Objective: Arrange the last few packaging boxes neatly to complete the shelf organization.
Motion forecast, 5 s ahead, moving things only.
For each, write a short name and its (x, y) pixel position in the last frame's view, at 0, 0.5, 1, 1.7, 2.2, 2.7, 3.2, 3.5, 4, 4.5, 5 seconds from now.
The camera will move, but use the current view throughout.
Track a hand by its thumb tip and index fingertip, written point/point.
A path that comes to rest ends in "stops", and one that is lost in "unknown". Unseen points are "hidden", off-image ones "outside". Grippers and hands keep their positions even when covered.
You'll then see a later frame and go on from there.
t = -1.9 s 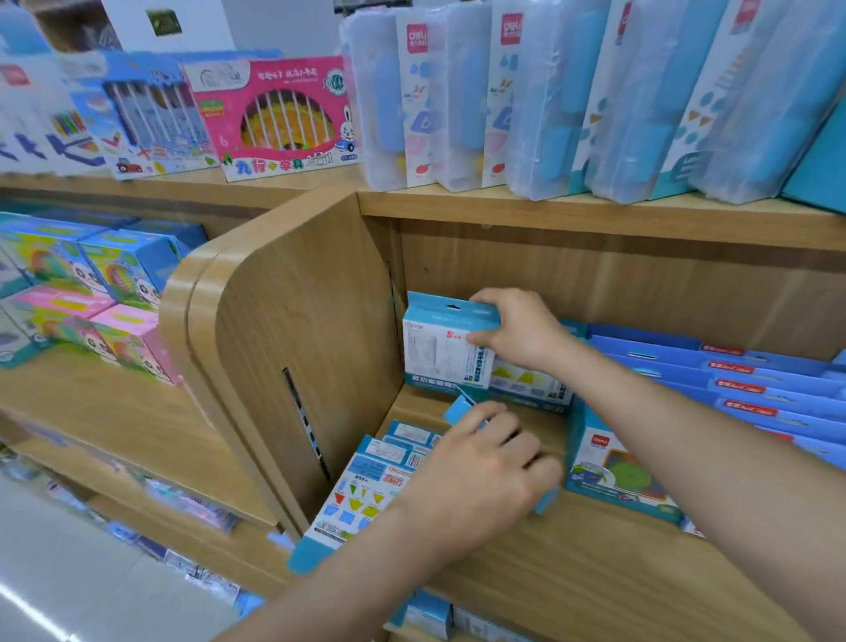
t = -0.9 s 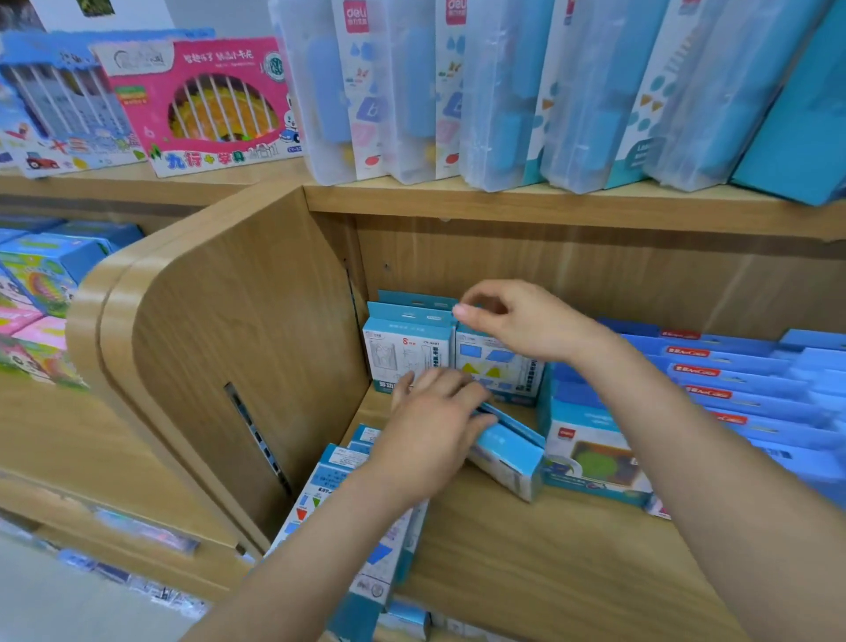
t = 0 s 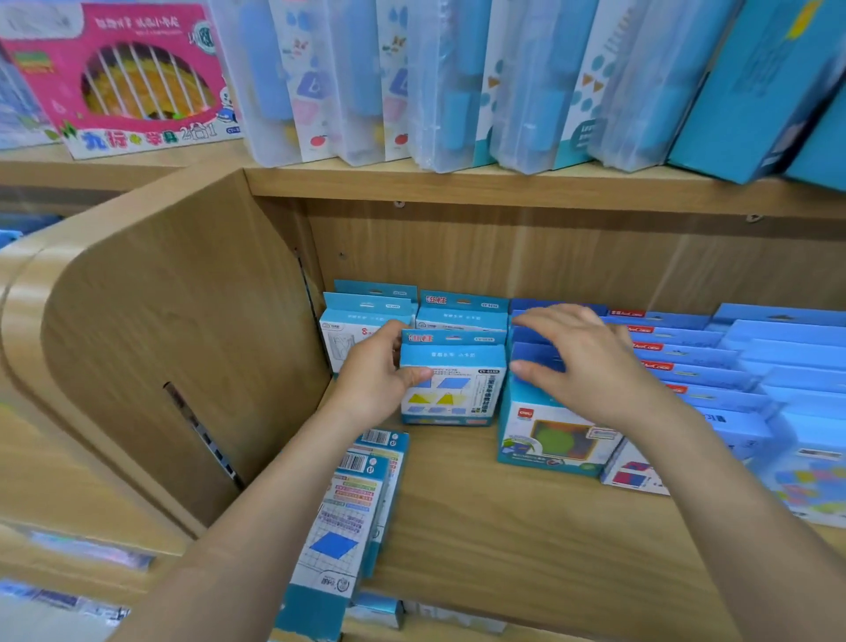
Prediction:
teal and white box with line diagrams: (357, 334) (357, 334) (385, 335) (385, 342) (361, 347) stops
teal box with blue and yellow shapes: (452, 380) (461, 364) (455, 358) (450, 358) stops
teal box with blue and yellow shapes: (333, 536) (333, 536) (333, 536) (333, 536) (333, 536) (334, 530) (389, 461) (455, 438) (492, 448) (518, 504) (531, 502)
teal box with blue and yellow shapes: (386, 483) (386, 483) (386, 483) (386, 483) (386, 483) (386, 483) (386, 483) (326, 503) (333, 496) (346, 486) (361, 474)
left hand: (429, 365)/(420, 336) (435, 347)/(425, 305) (378, 351)/(374, 281) (373, 341)/(380, 282) (329, 457)/(339, 445) outside/(328, 512) (286, 461)/(265, 414) (359, 597)/(351, 523) (312, 595)/(344, 530) (351, 405)/(345, 404) (349, 468)/(354, 392)
right hand: (511, 358)/(512, 314) (516, 372)/(513, 325) (459, 337)/(458, 307) (457, 334)/(446, 285) (428, 423)/(418, 395) (375, 528)/(349, 483) (394, 450)/(396, 417) (484, 406)/(487, 384) (518, 432)/(519, 409) (548, 512)/(537, 449) (567, 507)/(553, 461)

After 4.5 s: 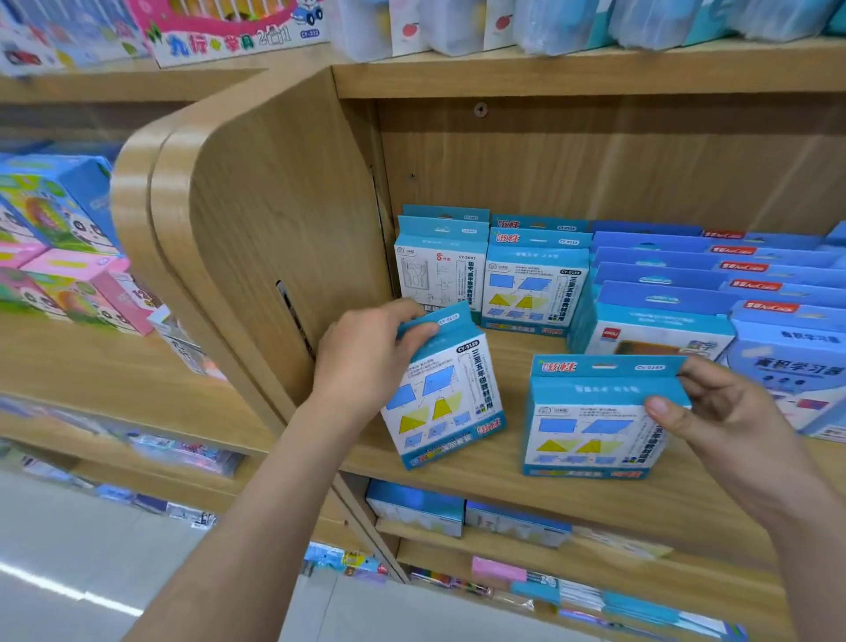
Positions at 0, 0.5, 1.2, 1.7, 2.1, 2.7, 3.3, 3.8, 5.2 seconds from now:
teal box with blue and yellow shapes: (599, 418) (611, 419) (614, 421) (621, 416) (590, 387) (528, 322) (532, 320) (543, 322) (629, 337)
teal box with blue and yellow shapes: (440, 388) (446, 381) (527, 303) (531, 303) (539, 257) stops
left hand: (435, 318)/(426, 320) (434, 377)/(436, 307) (514, 286)/(518, 233) (517, 292)/(521, 225) (556, 413)/(550, 355) (491, 317)/(493, 295) (496, 311)/(482, 297) (519, 335)/(522, 282) (733, 393)/(780, 337)
right hand: (658, 409)/(630, 361) (663, 415)/(646, 373) (665, 419)/(652, 381) (670, 408)/(657, 382) (645, 389)/(637, 354) (667, 366)/(658, 326) (649, 393)/(650, 342) (694, 399)/(707, 330) outside

